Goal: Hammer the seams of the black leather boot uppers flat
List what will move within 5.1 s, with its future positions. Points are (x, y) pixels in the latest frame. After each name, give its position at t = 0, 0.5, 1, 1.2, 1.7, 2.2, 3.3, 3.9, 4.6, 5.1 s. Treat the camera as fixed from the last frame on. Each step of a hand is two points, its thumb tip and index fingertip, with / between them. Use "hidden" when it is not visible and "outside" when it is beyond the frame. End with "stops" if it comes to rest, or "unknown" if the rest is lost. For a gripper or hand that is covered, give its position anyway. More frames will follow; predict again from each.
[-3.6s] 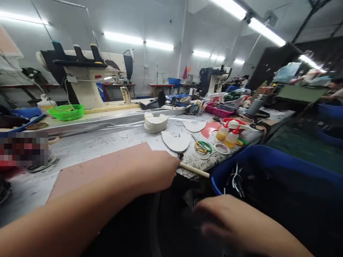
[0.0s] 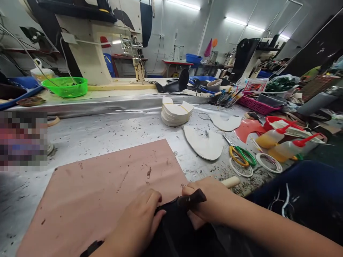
hammer with wooden handle: (199, 196) (195, 188) (190, 187) (188, 187) (188, 190) (186, 191) (182, 199) (177, 201) (175, 215) (156, 224)
black leather boot upper: (173, 234) (174, 233) (177, 235) (177, 236) (172, 244) (169, 246) (165, 250) (162, 256) outside outside
left hand: (159, 210)/(160, 210) (160, 207)/(168, 212) (163, 211)/(171, 214) (163, 210)/(171, 213) (156, 209)/(163, 214) (156, 217)/(163, 219) (145, 218)/(154, 225) (143, 240)/(154, 241) (123, 253)/(132, 250) outside
right hand: (194, 202)/(190, 203) (189, 193)/(189, 196) (183, 195)/(183, 197) (181, 192)/(181, 194) (180, 199)/(181, 202) (178, 195)/(177, 195) (173, 200)/(169, 205) (168, 201)/(164, 207) (162, 216)/(161, 229) (147, 237)/(138, 243)

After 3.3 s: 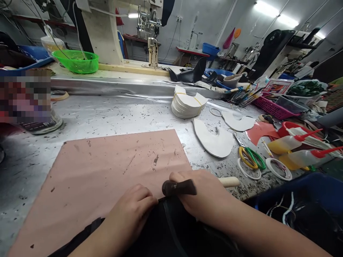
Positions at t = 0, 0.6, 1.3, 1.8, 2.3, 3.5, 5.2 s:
hammer with wooden handle: (189, 187) (184, 188) (179, 201) (160, 206) (146, 210) (124, 224) (102, 237)
black leather boot upper: (166, 230) (162, 235) (143, 236) (116, 255) outside outside outside
left hand: (150, 199)/(157, 206) (148, 218)/(157, 221) (128, 227)/(136, 226) (96, 246)/(110, 240) (87, 234)/(98, 241) (81, 246)/(92, 249) outside
right hand: (179, 187)/(175, 191) (174, 187)/(170, 192) (166, 200)/(164, 211) (150, 216)/(141, 221) (140, 217)/(133, 224) (118, 218)/(112, 230) (97, 233)/(86, 253)

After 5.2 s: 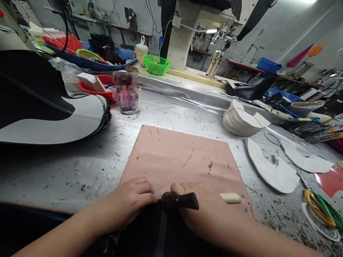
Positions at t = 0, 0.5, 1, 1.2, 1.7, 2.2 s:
hammer with wooden handle: (189, 201) (181, 198) (176, 193) (173, 190) (166, 196) (192, 188)
black leather boot upper: (161, 232) (159, 233) (159, 238) (157, 235) (160, 237) (167, 228)
left hand: (147, 198)/(156, 208) (146, 200)/(153, 210) (136, 220)/(151, 217) (135, 222)/(149, 216) (136, 239)/(148, 231) (135, 243)/(147, 229)
right hand: (183, 196)/(178, 206) (178, 194)/(171, 201) unknown

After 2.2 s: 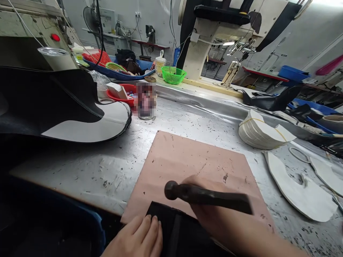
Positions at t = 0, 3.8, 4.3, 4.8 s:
hammer with wooden handle: (206, 196) (338, 255) stops
black leather boot upper: (180, 232) (261, 161) stops
white U-shaped lining piece: (301, 194) outside outside (281, 209)
left hand: (153, 239)/(163, 229) (314, 209)/(310, 196) outside unknown
right hand: (186, 196)/(183, 205) outside unknown

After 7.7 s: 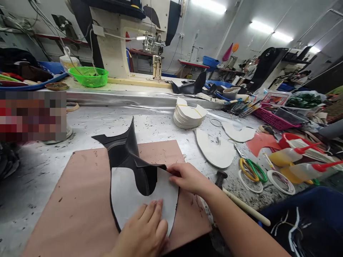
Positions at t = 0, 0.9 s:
black leather boot upper: (138, 171) (136, 159)
left hand: (167, 241)/(161, 225) (165, 191)/(163, 173)
right hand: (171, 180)/(165, 177) (166, 188)/(159, 173)

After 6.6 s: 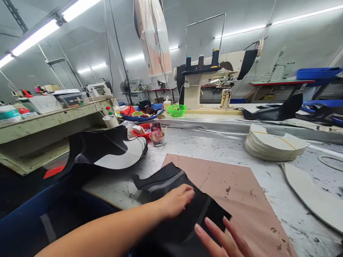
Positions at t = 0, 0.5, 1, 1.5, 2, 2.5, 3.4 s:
hammer with wooden handle: hidden outside outside outside (313, 222) (297, 212) (294, 215)
black leather boot upper: (180, 214) (234, 231) (223, 237) outside (262, 244) (268, 243) (259, 242)
left hand: (191, 191)/(195, 192) outside/(232, 242) outside/(261, 253) (249, 227)/(252, 233) (245, 210)/(253, 220) (252, 213)/(256, 222) (248, 215)/(252, 221)

